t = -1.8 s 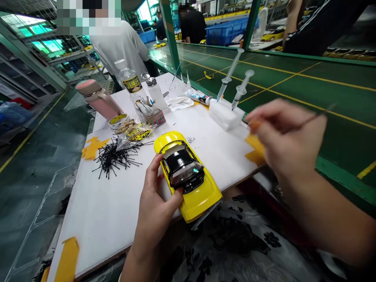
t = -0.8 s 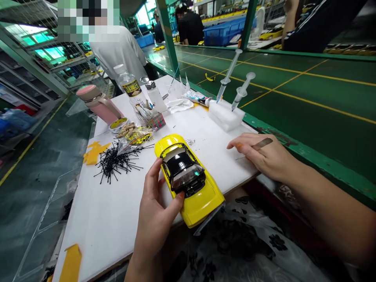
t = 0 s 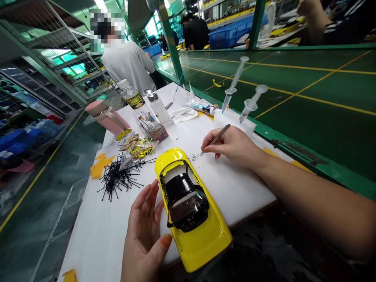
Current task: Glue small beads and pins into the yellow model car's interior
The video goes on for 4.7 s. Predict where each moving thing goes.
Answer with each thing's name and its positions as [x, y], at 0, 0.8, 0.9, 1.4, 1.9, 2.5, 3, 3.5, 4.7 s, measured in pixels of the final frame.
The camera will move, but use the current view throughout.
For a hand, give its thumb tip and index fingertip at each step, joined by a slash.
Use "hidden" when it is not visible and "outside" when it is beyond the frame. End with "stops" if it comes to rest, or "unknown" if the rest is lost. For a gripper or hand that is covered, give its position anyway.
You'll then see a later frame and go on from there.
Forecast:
metal tweezers: [216, 139] [213, 140] [212, 141] [212, 142] [212, 143] [212, 144] [204, 150] [196, 154] [222, 149]
right hand: [202, 149]/[203, 149] [201, 149]/[202, 151] [201, 150]/[202, 152] [202, 152]/[201, 152] [202, 152]/[200, 153] [202, 152]/[201, 153] [200, 168]/[201, 167] [192, 173]/[196, 172] [214, 161]/[211, 165]

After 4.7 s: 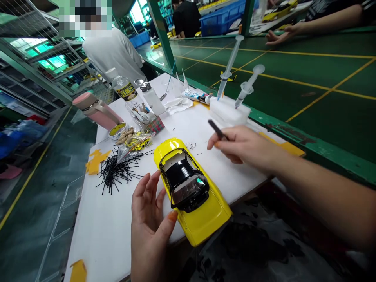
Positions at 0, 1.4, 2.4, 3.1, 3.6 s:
metal tweezers: [219, 133] [212, 158] [211, 157] [209, 158] [230, 139]
right hand: [212, 146]/[209, 150] [204, 164]/[211, 172] [203, 163]/[213, 171] [203, 165]/[204, 170] [218, 137]/[213, 152]

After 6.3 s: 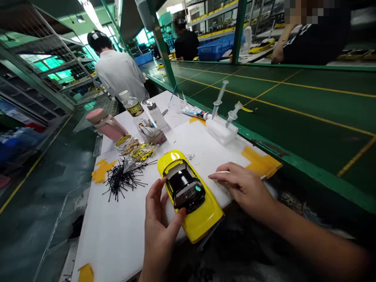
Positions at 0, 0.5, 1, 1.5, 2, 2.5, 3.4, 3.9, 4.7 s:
metal tweezers: [222, 178] [209, 183] [209, 186] [211, 186] [211, 185] [210, 185] [210, 186] [212, 182] [210, 185]
white cloth: [226, 188] [213, 195] [213, 198] [213, 199] [212, 198] [211, 198] [211, 199] [207, 194] [208, 199]
right hand: [222, 177]/[208, 176] [215, 181]/[199, 179] [215, 181]/[199, 179] [217, 181]/[201, 179] [214, 181]/[198, 179] stops

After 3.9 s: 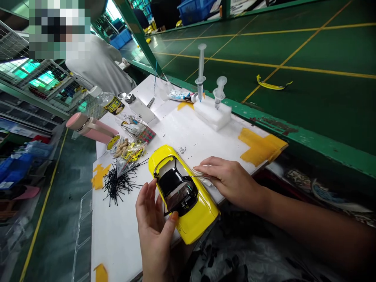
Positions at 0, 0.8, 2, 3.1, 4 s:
metal tweezers: [205, 176] [204, 180] [202, 181] [201, 181] [198, 185]
white cloth: [208, 183] [209, 187] [209, 188] [209, 190] [212, 193]

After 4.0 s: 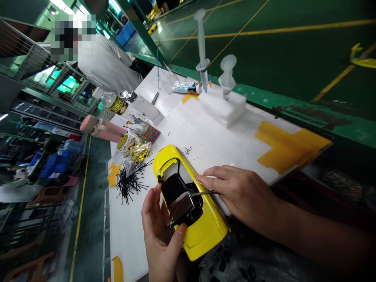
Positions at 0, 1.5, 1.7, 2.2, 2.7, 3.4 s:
metal tweezers: [204, 193] [201, 173] [203, 169] [201, 172] [209, 158] [158, 114]
white cloth: [220, 203] [214, 189] [216, 188] [216, 190] [215, 180] [158, 129]
right hand: [215, 184]/[194, 181] [200, 175]/[207, 181] [200, 174]/[208, 178] [200, 175]/[206, 181] [202, 163]/[213, 170] [161, 128]/[164, 125]

